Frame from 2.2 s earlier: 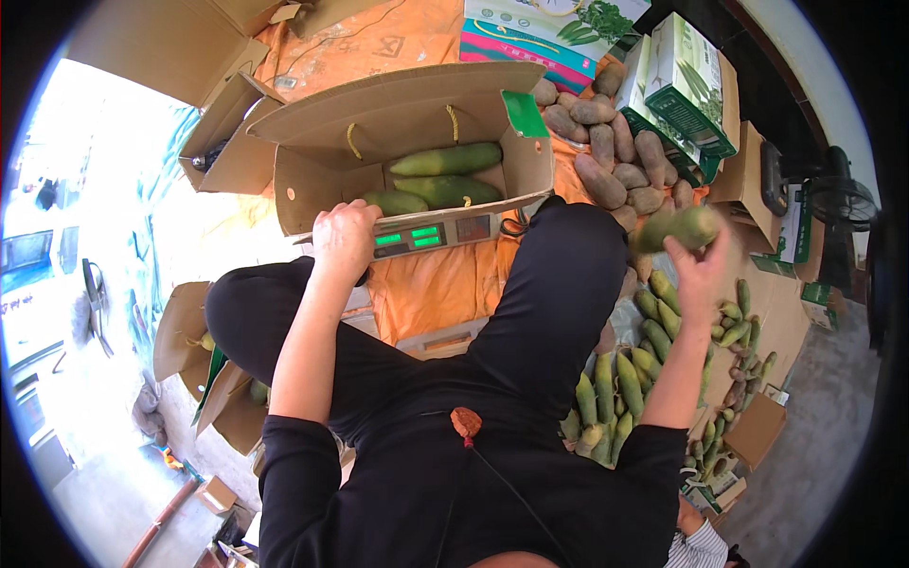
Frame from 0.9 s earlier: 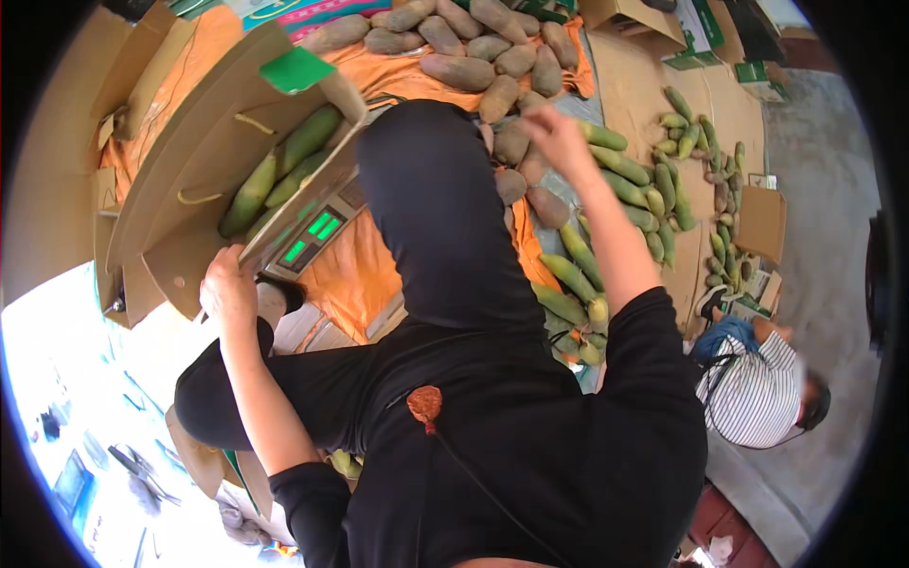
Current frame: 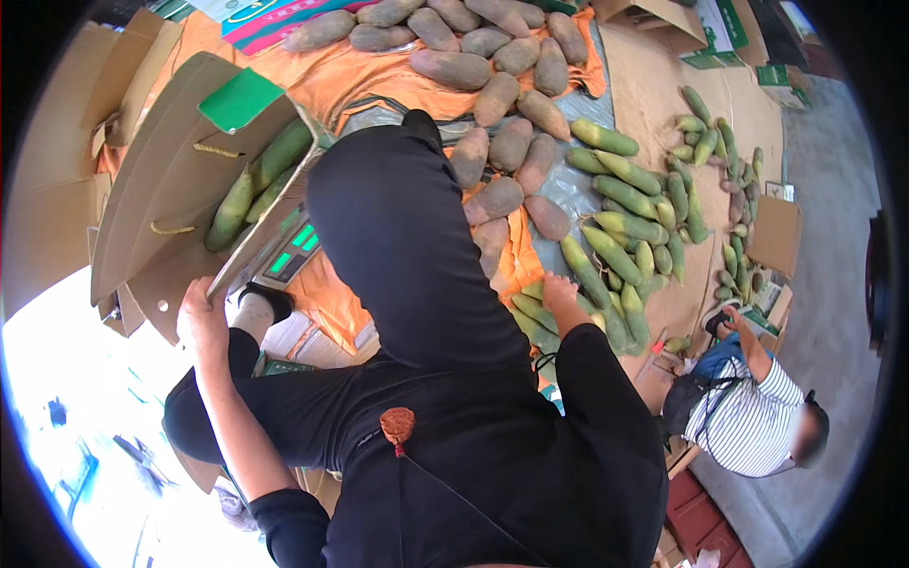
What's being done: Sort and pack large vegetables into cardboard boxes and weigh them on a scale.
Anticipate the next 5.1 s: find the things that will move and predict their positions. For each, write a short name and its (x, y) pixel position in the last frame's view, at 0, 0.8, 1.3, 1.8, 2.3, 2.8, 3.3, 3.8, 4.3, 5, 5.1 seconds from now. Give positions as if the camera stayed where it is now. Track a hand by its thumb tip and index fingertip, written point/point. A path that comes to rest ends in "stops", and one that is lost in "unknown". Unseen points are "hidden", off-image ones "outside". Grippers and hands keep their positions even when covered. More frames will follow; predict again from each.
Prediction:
green radish: hidden (554, 143) (248, 80) (278, 170) stops
green radish: hidden hidden hidden hidden hidden hidden (523, 272) (531, 150) (205, 153) (222, 230) (222, 230)
left hand: (219, 289)/(216, 287) (226, 288)/(231, 279) (226, 288)/(230, 278) (226, 290)/(224, 278) (222, 287)/(219, 280) (221, 293)/(216, 285) (220, 287)/(217, 283) (224, 291)/(228, 282) (229, 287)/(233, 278) (224, 292)/(226, 277) (225, 291)/(225, 279)
right hand: (548, 288)/(548, 278) (536, 165)/(551, 118) (171, 206)/(106, 147) (389, 69)/(377, 33) (534, 276)/(540, 265) (532, 310)/(531, 294) (522, 285)/(534, 260) (515, 173)/(528, 121) (149, 232)/(121, 182) (477, 173)/(477, 164) (482, 196)/(483, 189)

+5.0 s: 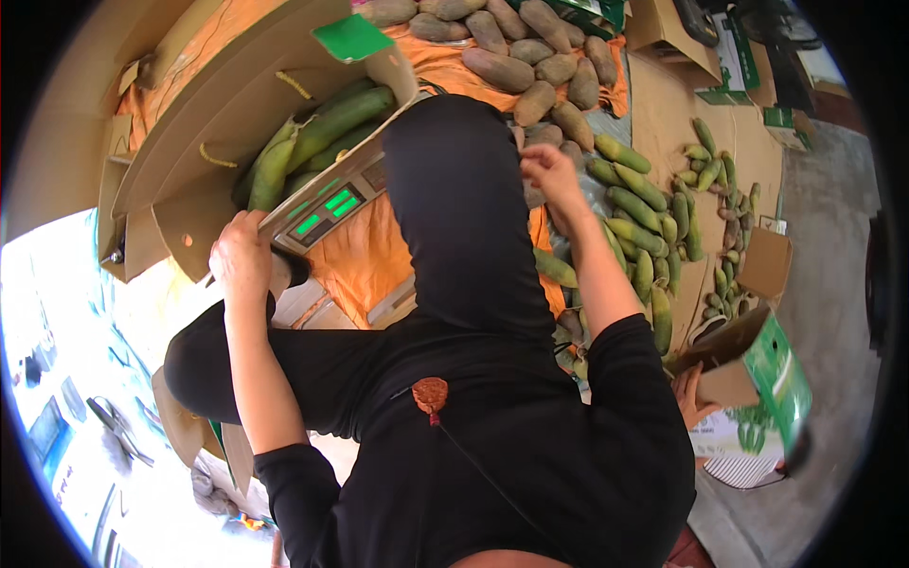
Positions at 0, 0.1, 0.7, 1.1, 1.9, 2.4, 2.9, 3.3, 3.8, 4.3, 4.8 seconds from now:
green and white cardboard box with rope handles: (746, 381) (746, 381) (746, 381) (746, 381) (746, 381) (652, 66) (701, 103) (703, 25) outside stops
left hand: (260, 233)/(265, 217) (262, 232)/(264, 219) (271, 222)/(273, 215) (258, 232)/(260, 223) (259, 233)/(261, 226) (259, 239)/(261, 232) (256, 242)/(260, 232) (260, 238)/(264, 229) (262, 239)/(267, 226) (271, 234)/(264, 212) (254, 238)/(236, 212)
right hand: (523, 162)/(523, 155) (518, 187)/(519, 180) (496, 236)/(493, 217) (492, 250)/(484, 223) (590, 124)/(601, 116) (576, 90)/(582, 101) (667, 150)/(658, 151) (699, 146)/(687, 143) outside (549, 174)/(543, 169) (553, 203)/(548, 199)

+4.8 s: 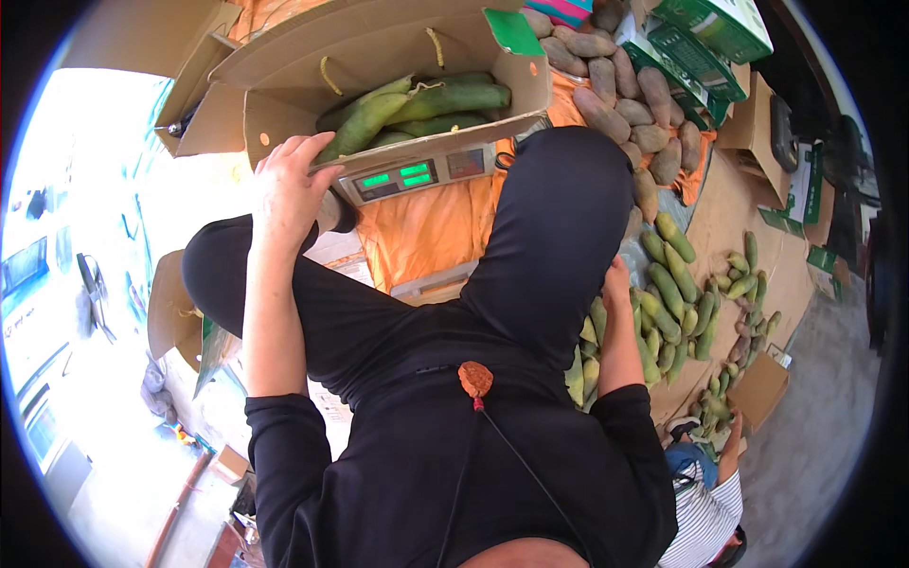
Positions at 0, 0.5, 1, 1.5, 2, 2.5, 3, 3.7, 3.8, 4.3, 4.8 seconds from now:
green and white cardboard box with rope handles: (391, 92) (391, 92) (391, 92) (391, 92) (391, 92) (391, 92) (391, 92) (383, 90) (387, 91) (400, 72) (240, 73)
green radish: (362, 102) (362, 102) (362, 102) (362, 102) (362, 102) (362, 102) (362, 102) (356, 103) (357, 103) (355, 102) (231, 103)
green radish: (449, 101) (449, 101) (449, 101) (449, 101) (449, 101) (449, 101) (449, 101) (440, 102) (443, 102) (440, 100) (308, 67)
green radish: (364, 124) (364, 124) (364, 124) (364, 124) (364, 124) (364, 124) (364, 124) (355, 130) (358, 130) (357, 127) (229, 138)
green radish: hidden (561, 302) (593, 272) (644, 220) (472, 27) (417, 136) (417, 136) (407, 133) (406, 134) (385, 139) (212, 179)
left hand: (333, 169)/(326, 137) (328, 178)/(329, 147) (333, 181)/(331, 150) (333, 178)/(328, 150) (326, 170)/(317, 143) (284, 142)/(280, 125) (253, 113)/(251, 94) (276, 130)/(270, 127) (281, 133)/(277, 130) (285, 123)/(284, 119) (162, 155)/(166, 151)
right hand: (599, 252)/(596, 246) (573, 304)/(577, 295) (556, 301)/(560, 286) (644, 232)/(670, 208) (491, 39)/outside (543, 16)/outside outside (518, 46)/(525, 51) (520, 50)/(526, 58) (515, 38)/(521, 48) outside

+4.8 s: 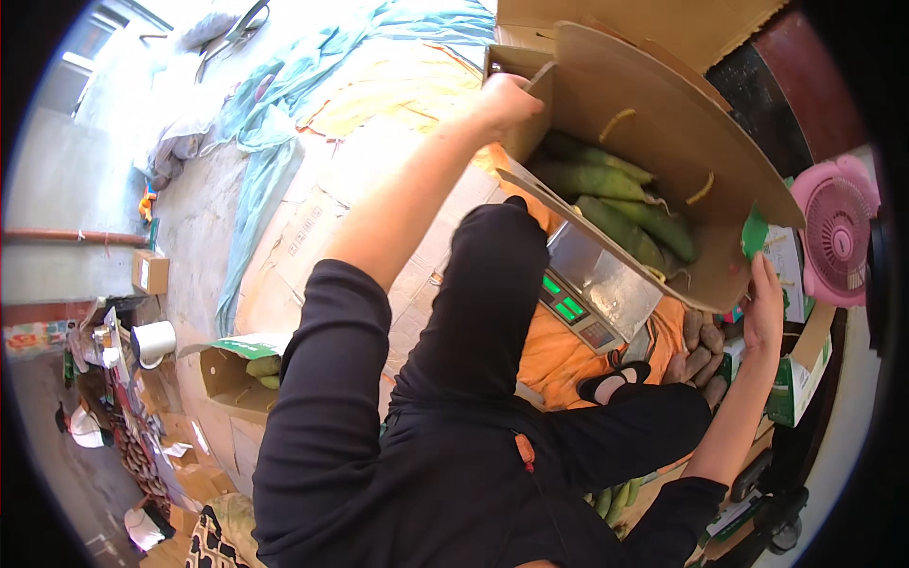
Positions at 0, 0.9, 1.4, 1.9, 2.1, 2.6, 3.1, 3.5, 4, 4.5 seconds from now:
green and white cardboard box with rope handles: (646, 177) (321, 321) (324, 316) (342, 323) (383, 325) stops
green and white cardboard box with rope handles: hidden hidden outside outside outside outside (703, 482) (699, 473) (702, 463) (765, 410)
left hand: (543, 107)/(541, 106) (250, 283)/(252, 284) (320, 184)/(323, 184) (310, 139)/(312, 132) (317, 129)/(318, 117) (604, 187)/(619, 182) (669, 283)/(679, 283) (656, 280)/(664, 281) (675, 292)/(686, 292) (722, 343)/(773, 346)
right hand: (757, 255)/(745, 249) (372, 312)/(383, 293) (411, 244)/(408, 233) (631, 261)/(625, 241) (691, 301)/(686, 283) (705, 430)/(713, 427) (701, 448)/(706, 445) (689, 436)/(696, 432) (707, 458)/(708, 460) (748, 375)/(748, 380)

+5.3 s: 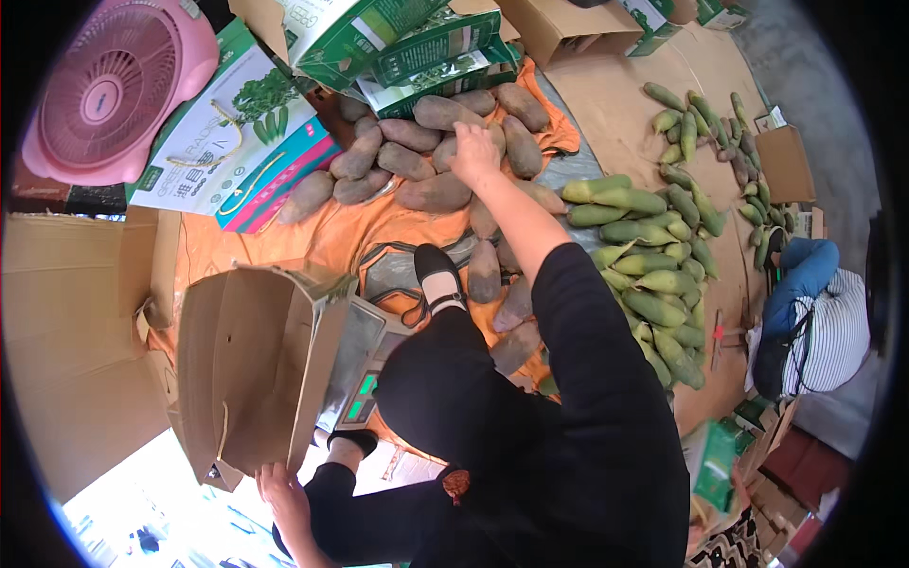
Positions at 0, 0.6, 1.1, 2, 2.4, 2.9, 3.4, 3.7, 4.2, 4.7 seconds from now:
green and white cardboard box with rope handles: (263, 369) (256, 378) (256, 378) (257, 383) (250, 383) (247, 377) (255, 383) (253, 385) (248, 371) (246, 374)
brown root vegetable: (446, 114) (439, 117) (572, 142) stops
brown root vegetable: (409, 135) (409, 135) (409, 135) (402, 135) (408, 127) (625, 147) (618, 161) stops
brown root vegetable: (361, 152) (361, 152) (361, 152) (361, 152) (361, 152) (361, 152) (361, 152) (362, 155) (514, 127) (653, 185)
left hand: (291, 477)/(285, 468) (298, 462)/(290, 456) stops
right hand: (449, 162)/(455, 130) (446, 140)/(457, 107) (557, 137)/(578, 141) (420, 141)/(418, 122) (419, 147)/(425, 116) (608, 142)/(620, 155) (466, 154)/(467, 135) (365, 162)/(352, 157) (497, 127)/(516, 126) (584, 147)/(593, 144)

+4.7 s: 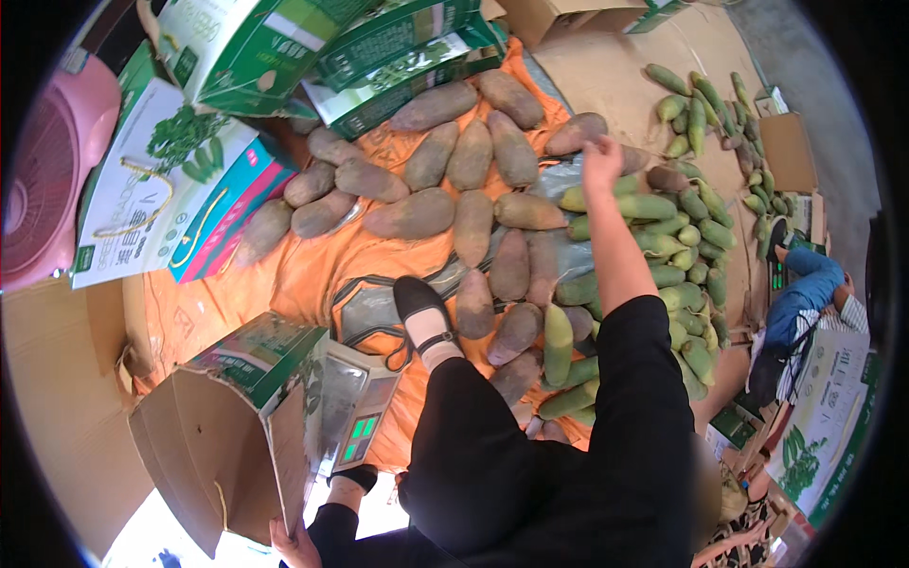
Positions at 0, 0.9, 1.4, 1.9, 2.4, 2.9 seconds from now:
green and white cardboard box with rope handles: (234, 433) (233, 437) (246, 446) (258, 459) (253, 461) (259, 469)
brown root vegetable: (371, 180) (548, 139) (567, 184) stops
green radish: (557, 345) (557, 345) (557, 345) (553, 333) (548, 330) outside
left hand: (298, 522)/(290, 522) (299, 522)/(292, 522) (296, 516)/(290, 511) (311, 522)/(305, 511) stops
right hand: (580, 145)/(590, 140) (513, 140)/(549, 134) (497, 336)/(497, 319) (542, 379)/(545, 365) (537, 342)/(558, 320) (328, 497)/(274, 473)

